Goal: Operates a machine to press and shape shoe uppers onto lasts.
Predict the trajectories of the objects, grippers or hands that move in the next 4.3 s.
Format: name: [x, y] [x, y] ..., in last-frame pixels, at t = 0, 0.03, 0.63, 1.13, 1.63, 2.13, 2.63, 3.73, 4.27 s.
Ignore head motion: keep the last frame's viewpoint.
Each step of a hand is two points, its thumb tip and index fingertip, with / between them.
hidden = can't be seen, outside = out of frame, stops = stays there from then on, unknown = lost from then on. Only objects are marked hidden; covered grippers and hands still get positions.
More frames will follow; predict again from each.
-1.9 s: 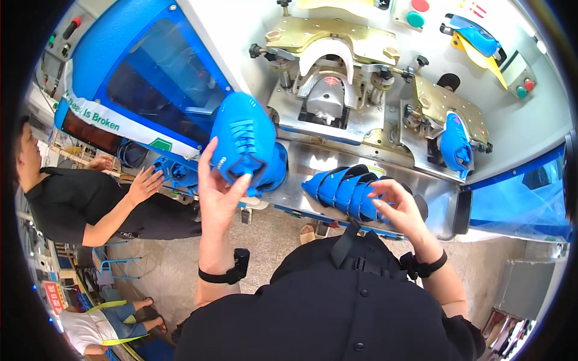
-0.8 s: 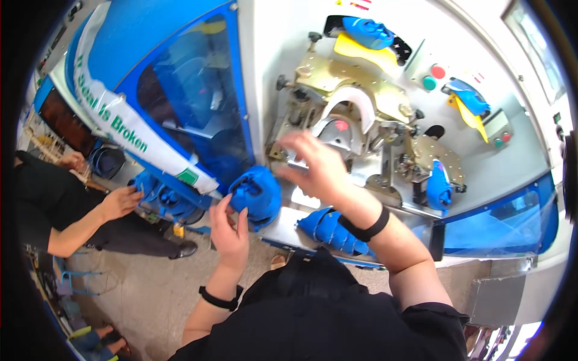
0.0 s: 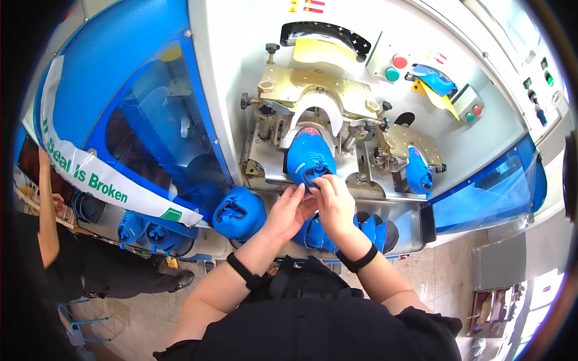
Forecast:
blue laced shoe upper: [310, 160] [311, 158] [310, 146] [311, 146] [313, 150] stops
blue laced shoe upper: [384, 235] [384, 235] [384, 235] [384, 235] [384, 235] [379, 235] [381, 221] [333, 40] [328, 38]
left hand: [298, 184]/[309, 182] [299, 182]/[309, 181] [292, 172]/[303, 172] [291, 172]/[300, 173] [286, 173]/[295, 174] [277, 172]/[291, 176] [356, 221]/[359, 237] [310, 215]/[310, 209] [306, 207]/[309, 205]
right hand: [314, 188]/[318, 178] [312, 190]/[317, 179] [298, 170]/[303, 149] [296, 172]/[301, 149] [294, 176]/[298, 151] [397, 207]/[399, 217] [399, 223]/[400, 221] [342, 50]/[347, 33] [364, 104]/[368, 94]

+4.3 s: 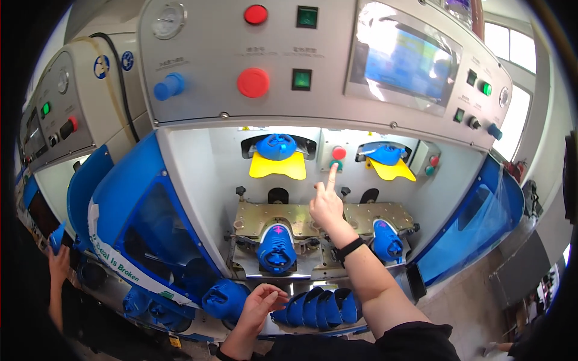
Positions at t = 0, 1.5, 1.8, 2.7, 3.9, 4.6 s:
left hand: [274, 293]/[278, 291] [292, 305]/[276, 293] [289, 305]/[280, 298] [276, 269]/[275, 266] stops
right hand: [319, 198]/[321, 188] [329, 291]/[332, 283] [283, 279]/[281, 262] [289, 292]/[284, 267] stops

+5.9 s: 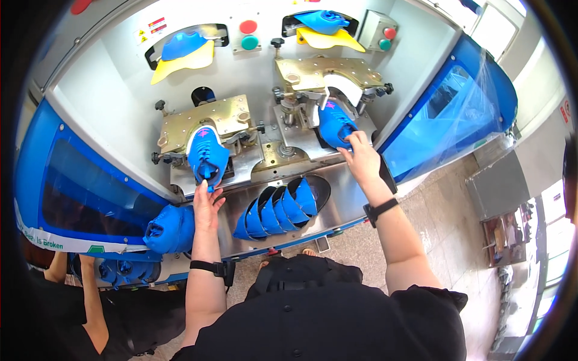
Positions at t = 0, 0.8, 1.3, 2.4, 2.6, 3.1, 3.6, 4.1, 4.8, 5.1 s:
blue laced shoe upper: [208, 157] [203, 162] [206, 155] [167, 235] stops
blue laced shoe upper: [183, 45] [183, 45] [183, 45] [183, 45] [183, 45] [183, 45] [179, 44] [190, 148] [200, 151] [198, 151]
blue laced shoe upper: [336, 125] [362, 184] stops
left hand: [203, 181]/[209, 180] [192, 179]/[202, 179] [195, 169]/[207, 175] [163, 269]/[152, 263] [176, 257]/[158, 251] [223, 229]/[218, 221] [236, 215]/[235, 209] [198, 196]/[207, 184] [201, 175]/[207, 172] [201, 173]/[209, 171]
right hand: [340, 148]/[348, 137] [357, 205]/[365, 193] [286, 264]/[276, 261] [164, 245]/[152, 236] [156, 241]/[140, 223] [254, 18]/[255, 14] [188, 45]/[192, 34] [220, 186]/[207, 177] [197, 173]/[193, 154] [199, 171]/[193, 155]

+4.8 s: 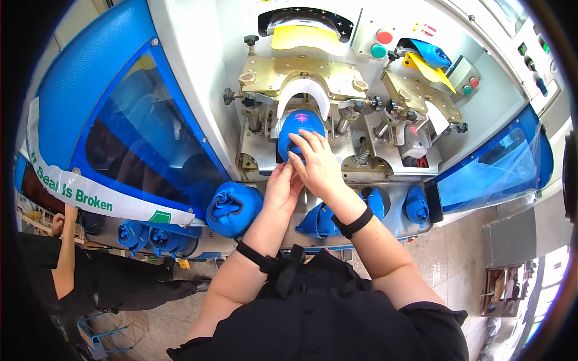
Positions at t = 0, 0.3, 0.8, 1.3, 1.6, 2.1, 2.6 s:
blue laced shoe upper: [377, 203] [377, 203] [377, 203] [377, 203] [377, 203] [377, 204] [388, 196]
left hand: [289, 158]/[293, 157] [291, 156]/[295, 157] [286, 156]/[295, 155] [285, 159]/[292, 161] [281, 163]/[290, 163] [284, 175]/[299, 179] [364, 198]/[373, 211]
right hand: [293, 156]/[294, 135] [295, 154]/[294, 136] [290, 154]/[290, 136] [288, 157]/[290, 138] [287, 160]/[290, 140] [386, 182]/[387, 185] [403, 207]/[397, 209]

